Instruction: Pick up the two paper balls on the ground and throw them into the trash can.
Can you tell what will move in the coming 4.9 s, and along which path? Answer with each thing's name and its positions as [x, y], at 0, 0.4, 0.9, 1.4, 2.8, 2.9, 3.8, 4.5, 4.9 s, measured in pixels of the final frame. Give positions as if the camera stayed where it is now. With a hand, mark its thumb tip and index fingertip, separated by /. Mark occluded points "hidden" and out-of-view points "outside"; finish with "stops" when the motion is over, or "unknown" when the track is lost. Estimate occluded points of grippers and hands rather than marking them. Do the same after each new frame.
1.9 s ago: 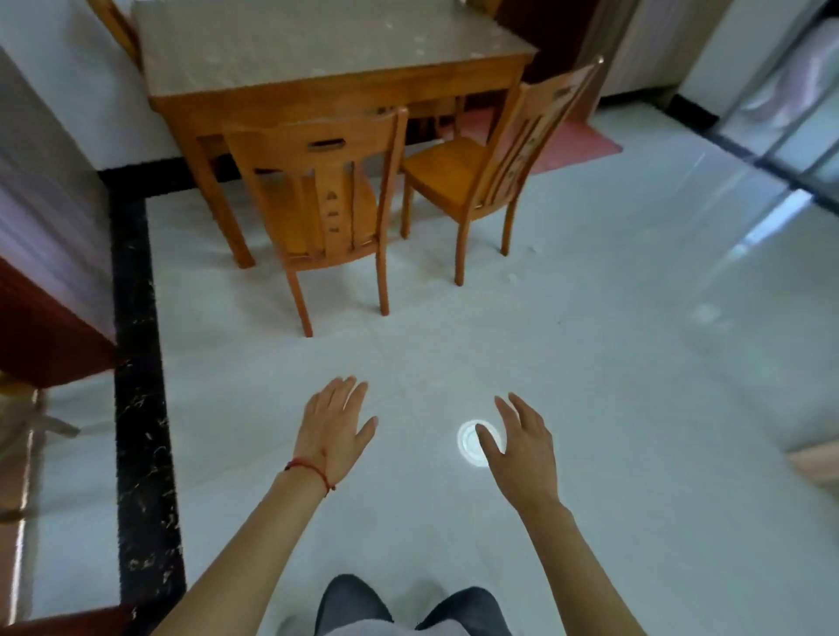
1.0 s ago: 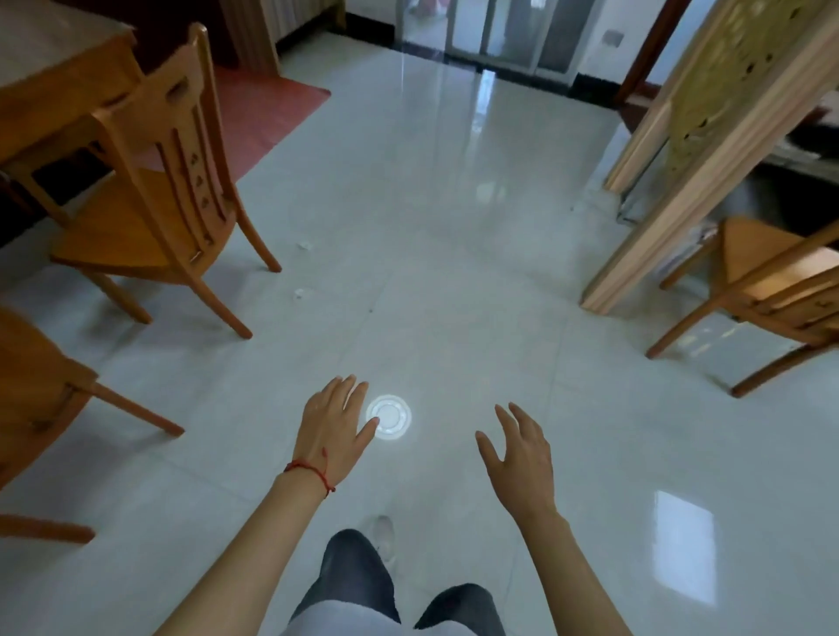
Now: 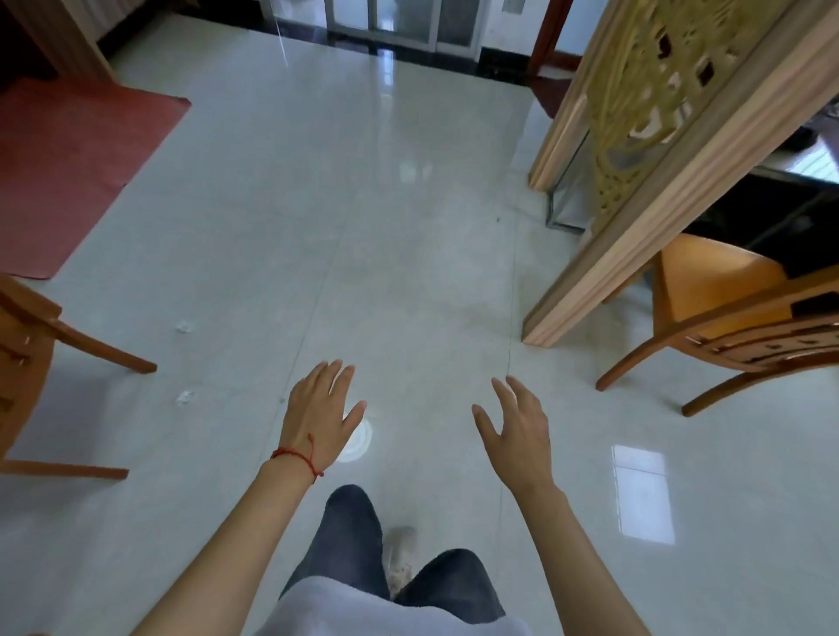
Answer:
left hand: [360, 399]/[345, 364] [352, 274]/[342, 252] [328, 195]/[317, 179] [271, 161]/[247, 155] [105, 242]/[80, 262] [105, 245]/[81, 264] [180, 348]/[167, 363] [189, 386]/[177, 398] [191, 382]/[192, 385]
right hand: [476, 408]/[493, 381] [441, 283]/[457, 268] [409, 187]/[422, 176] [333, 123]/[331, 112] [129, 193]/[115, 194] [125, 199]/[111, 201] [174, 296]/[160, 296] [183, 322]/[172, 321] [184, 323]/[173, 321]

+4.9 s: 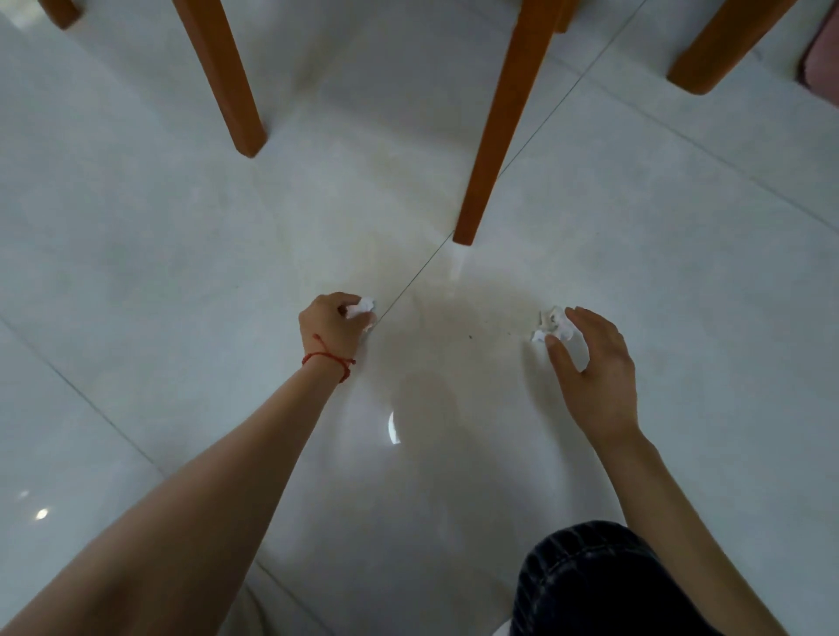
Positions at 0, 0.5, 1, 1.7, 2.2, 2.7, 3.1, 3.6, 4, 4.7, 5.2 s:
white crumpled paper ball: [362, 311] [403, 331] [403, 338] [397, 432] [234, 541] hidden hidden hidden hidden hidden hidden
white crumpled paper ball: [552, 327] [540, 328] [524, 355] [509, 423] [460, 499] hidden hidden hidden hidden hidden hidden
left hand: [373, 309]/[368, 307] [412, 333]/[405, 324] [414, 341]/[408, 328] [412, 425]/[409, 428] [302, 512]/[283, 503] unknown
right hand: [552, 337]/[569, 307] [530, 340]/[535, 314] [512, 352]/[514, 341] [497, 424]/[503, 404] [435, 500]/[445, 473] unknown

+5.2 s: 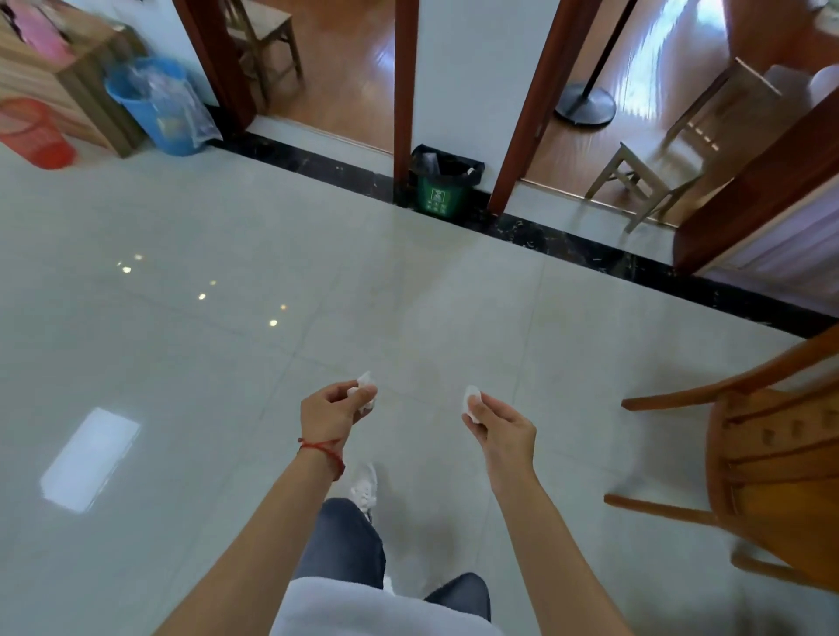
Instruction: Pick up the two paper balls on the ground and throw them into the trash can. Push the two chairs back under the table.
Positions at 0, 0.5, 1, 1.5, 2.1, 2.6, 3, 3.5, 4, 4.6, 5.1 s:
white crumpled paper ball: [364, 391] [378, 226] [431, 102] [447, 47] [457, 66] [453, 94] [461, 91] [461, 91] [461, 91] [461, 91] hidden
white crumpled paper ball: [472, 400] [462, 256] [499, 135] [501, 77] [501, 82] [503, 110] [502, 112] [476, 113] [459, 110] [459, 110] hidden
left hand: [374, 387]/[369, 381] [386, 228]/[380, 230] [436, 105]/[431, 107] [451, 51]/[446, 55] [459, 71]/[455, 73] [456, 96]/[451, 103] [453, 89]/[448, 96] [447, 106]/[442, 103] [443, 100]/[438, 97] [453, 64]/[450, 59] [492, 52]/[492, 47]
right hand: [468, 397]/[470, 393] [457, 244]/[462, 244] [496, 117]/[500, 121] [500, 61]/[502, 65] [499, 71]/[501, 67] [501, 100]/[503, 100] [500, 100]/[501, 105] [475, 107]/[475, 98] [475, 103]/[476, 108] [488, 68]/[496, 69] [529, 69]/[542, 72]

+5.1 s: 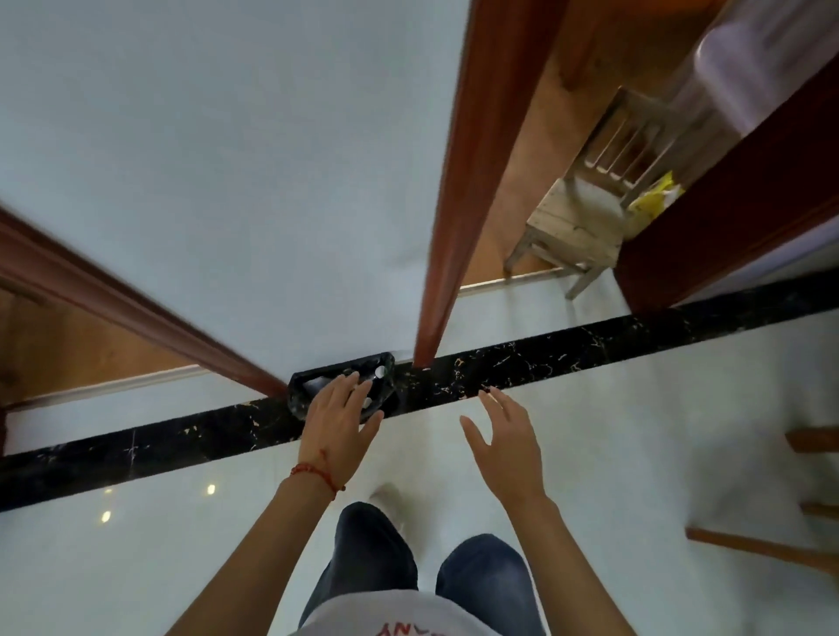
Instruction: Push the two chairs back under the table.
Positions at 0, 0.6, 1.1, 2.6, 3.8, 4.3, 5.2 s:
wooden dining chair: [773, 548] [773, 548] [773, 548] outside outside outside outside
left hand: [379, 408]/[367, 378] [676, 539]/[657, 488] outside outside outside outside outside
right hand: [463, 418]/[480, 390] [757, 620]/[778, 592] outside outside outside outside outside

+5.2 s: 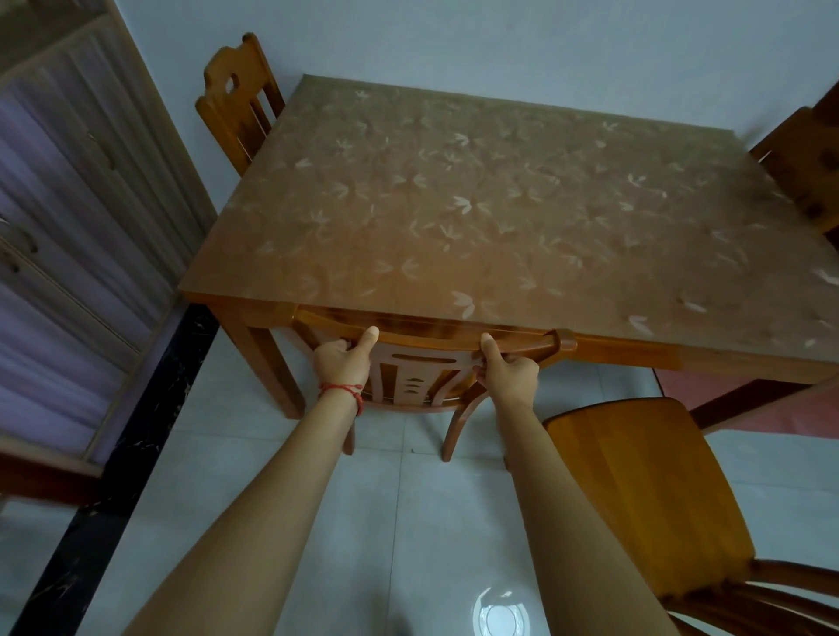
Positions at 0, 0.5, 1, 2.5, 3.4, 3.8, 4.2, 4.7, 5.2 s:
wooden dining chair: [417, 368] [418, 364] [415, 364] [445, 381] stops
left hand: [375, 325]/[369, 357] [375, 318]/[370, 340] [373, 319]/[376, 346] outside outside outside outside outside outside
right hand: [485, 335]/[480, 353] [485, 325]/[480, 344] [489, 330]/[474, 355] outside outside outside outside outside outside

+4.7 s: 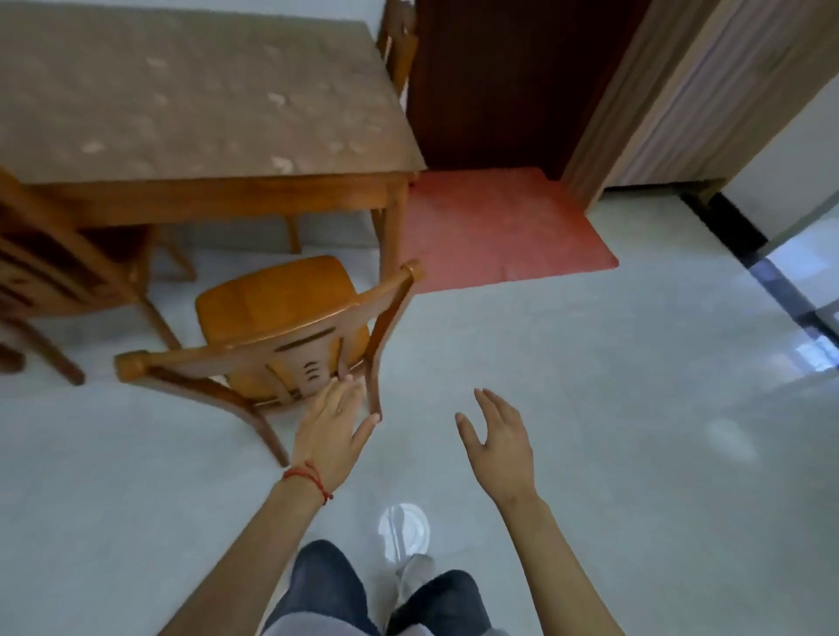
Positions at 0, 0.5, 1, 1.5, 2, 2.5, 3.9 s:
wooden dining chair: [291, 344] [291, 344] [302, 343] [302, 346] [291, 327] [281, 300] [267, 258]
left hand: [374, 410]/[360, 378] [258, 411]/[232, 388] [240, 345]/[247, 361] [246, 329]/[252, 352] [209, 286]/[217, 309] [186, 240]/[191, 265] [173, 152]/[176, 177]
right hand: [461, 413]/[477, 388] [350, 378]/[364, 347] [352, 313]/[353, 324] [341, 295]/[344, 318] [304, 264]/[310, 287] [276, 223]/[280, 248] [246, 146]/[254, 165]

